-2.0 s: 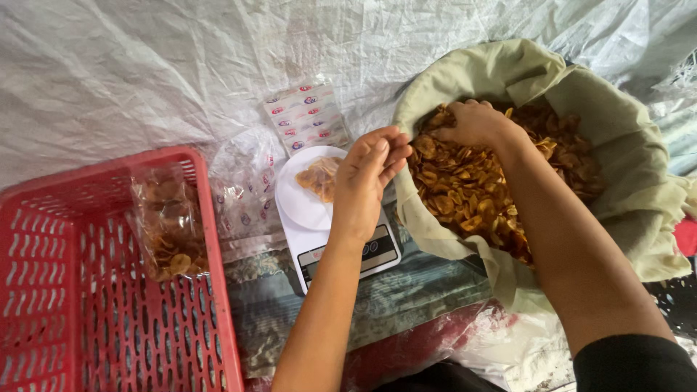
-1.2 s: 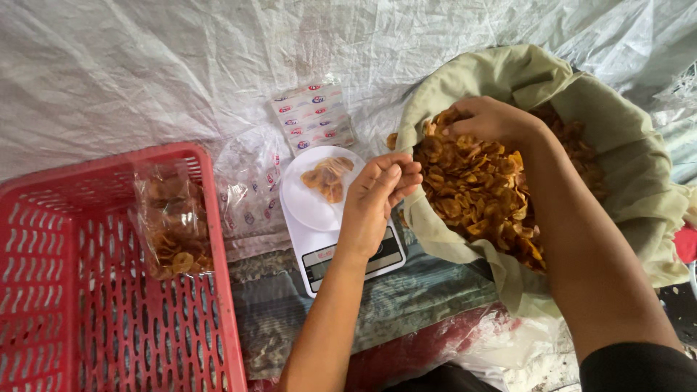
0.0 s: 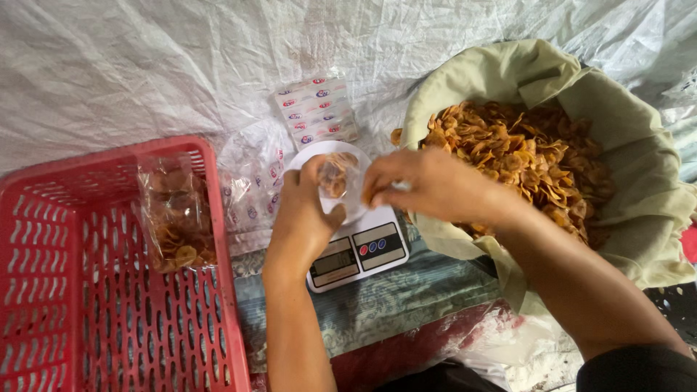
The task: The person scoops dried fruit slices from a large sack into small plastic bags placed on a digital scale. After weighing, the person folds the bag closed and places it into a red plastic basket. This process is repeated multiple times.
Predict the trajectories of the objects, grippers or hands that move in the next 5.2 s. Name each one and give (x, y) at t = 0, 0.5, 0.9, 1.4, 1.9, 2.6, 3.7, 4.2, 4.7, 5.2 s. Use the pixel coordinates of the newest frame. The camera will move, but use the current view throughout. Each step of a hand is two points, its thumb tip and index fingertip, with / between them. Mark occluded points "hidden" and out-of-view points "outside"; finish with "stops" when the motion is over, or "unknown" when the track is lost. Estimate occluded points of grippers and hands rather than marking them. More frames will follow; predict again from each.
small clear plastic bag of dried fruit slices: (335, 181) (335, 177) (331, 182) (330, 178) (332, 177) (336, 179) (323, 179) (324, 172) (335, 173) (337, 171)
round golden dried fruit slice: hidden hidden hidden hidden hidden hidden (318, 161) (376, 160) hidden hidden
left hand: (341, 211)/(322, 157) (329, 189)/(317, 163) (330, 187)/(321, 161) (336, 188)/(323, 166) (330, 179)/(323, 167) (323, 168)/(322, 164) (307, 164)/(306, 161) (353, 177)/(349, 162) (345, 176)/(345, 163) (340, 175)/(340, 162)
right hand: (378, 203)/(370, 194) (354, 193)/(347, 176) (337, 187)/(334, 178) (458, 90)/(466, 101) (455, 106)/(459, 107) (357, 187)/(351, 180) (336, 189)/(338, 181) (382, 154)/(373, 143) (469, 115)/(474, 123) (453, 132)/(458, 116)

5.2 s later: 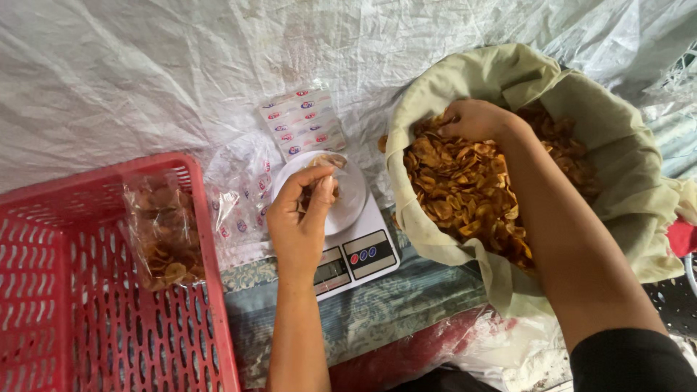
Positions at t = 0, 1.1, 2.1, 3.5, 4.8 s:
small clear plastic bag of dried fruit slices: (326, 179) (328, 178) (314, 192) (322, 180) (322, 179)
left hand: (328, 183)/(328, 170) (329, 185)/(329, 173) (324, 201)/(296, 170) (304, 180)/(291, 164) (305, 181)/(302, 168)
right hand: (442, 135)/(446, 119) (434, 140)/(434, 139) (323, 190)/(307, 176) (474, 158)/(481, 139) (459, 170)/(445, 140)

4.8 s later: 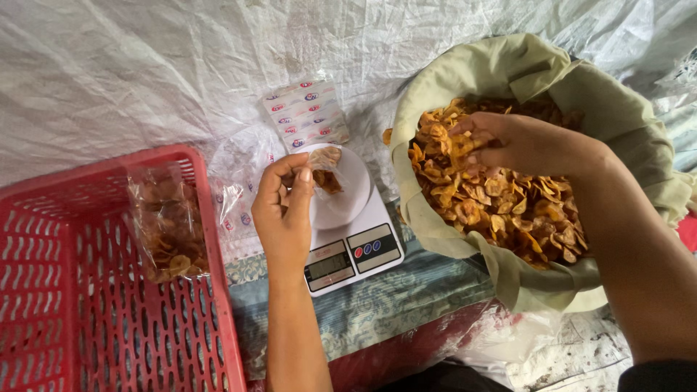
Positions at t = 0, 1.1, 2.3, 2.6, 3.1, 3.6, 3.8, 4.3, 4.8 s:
small clear plastic bag of dried fruit slices: (325, 172) (319, 174) (309, 179) (298, 161) (305, 166) (310, 162) (304, 167) (316, 184) (316, 184)
left hand: (307, 173)/(304, 160) (315, 190)/(299, 166) (261, 169)/(264, 161) (282, 168)/(277, 143) (319, 189)/(291, 145) (303, 178)/(284, 149) (288, 186)/(273, 148) (270, 180)/(259, 149) (247, 171)/(239, 155)
right hand: (463, 163)/(450, 133) (339, 203)/(326, 179) (310, 152)/(312, 140) (313, 143)/(310, 130) (335, 149)/(329, 138) (318, 152)/(316, 144) (333, 169)/(323, 161) (367, 208)/(341, 204) (417, 106)/(409, 88)

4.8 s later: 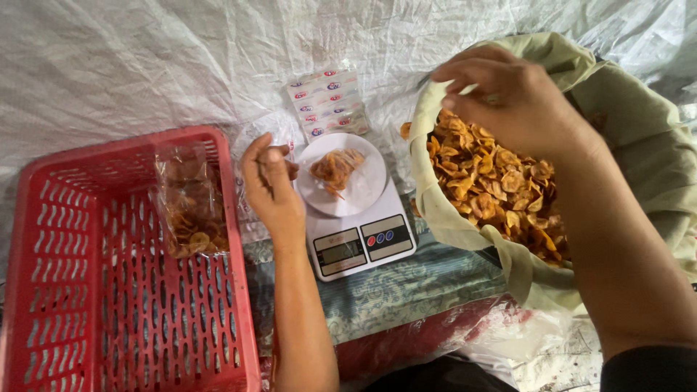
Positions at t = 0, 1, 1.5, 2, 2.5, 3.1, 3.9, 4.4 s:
left hand: (273, 154)/(267, 138) (254, 156)/(268, 146) (257, 157)/(270, 148) (259, 157)/(272, 150) (257, 156)/(271, 148) (255, 156)/(270, 148) (254, 156)/(269, 149) (321, 165)/(303, 137)
right hand: (446, 97)/(438, 79) (487, 157)/(493, 152) (519, 156)/(512, 135) (522, 162)/(525, 164) (517, 182)/(508, 164) (537, 173)/(536, 163) (544, 203)/(542, 194) (531, 201)/(541, 197)

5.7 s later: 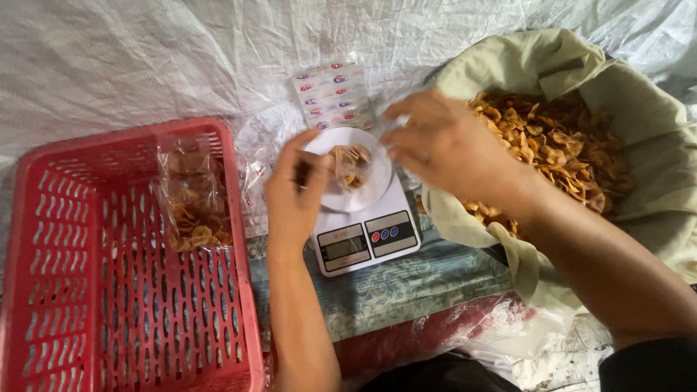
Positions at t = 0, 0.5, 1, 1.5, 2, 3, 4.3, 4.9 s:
small clear plastic bag of dried fruit slices: (350, 167) (336, 167) (336, 167) (336, 167) (336, 167) (335, 167) (331, 160) (337, 151)
left hand: (328, 161)/(316, 134) (236, 157)/(237, 144) (241, 153)/(247, 145) (247, 154)/(253, 145) (250, 154)/(256, 147) (264, 151)/(267, 143) (343, 167)/(319, 130) (337, 167)/(307, 129)
right hand: (396, 155)/(386, 146) (415, 140)/(406, 130) (376, 196)/(350, 176) (352, 186)/(349, 170) (414, 175)/(419, 163) (368, 170)/(365, 165) (355, 172)/(343, 149) (364, 149)/(367, 132)

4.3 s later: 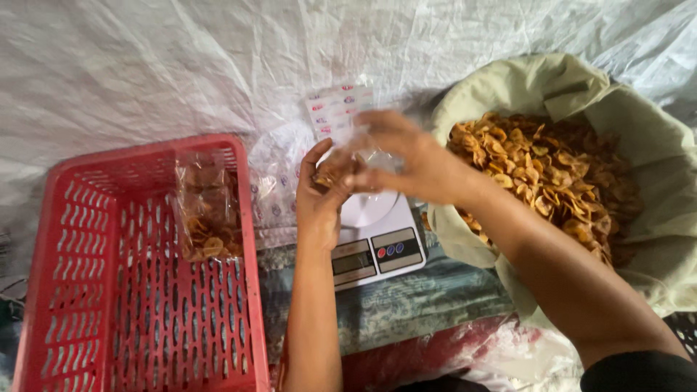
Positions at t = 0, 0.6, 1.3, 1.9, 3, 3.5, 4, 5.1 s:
small clear plastic bag of dried fruit slices: (341, 171) (347, 163) (344, 167) (349, 165) (343, 162) (337, 164) (339, 165) (172, 271)
left hand: (352, 179)/(331, 143) (346, 178)/(320, 142) (346, 183)/(321, 137) (332, 172)/(327, 145) (326, 171)/(313, 148) (336, 177)/(311, 145) (323, 166)/(313, 149) (308, 163)/(325, 155)
right hand: (364, 183)/(353, 161) (373, 162)/(376, 146) (368, 171)/(359, 155) (373, 168)/(368, 150) (378, 133)/(372, 130) (372, 152)/(369, 132) (369, 144)/(364, 148) (183, 255)/(187, 247)

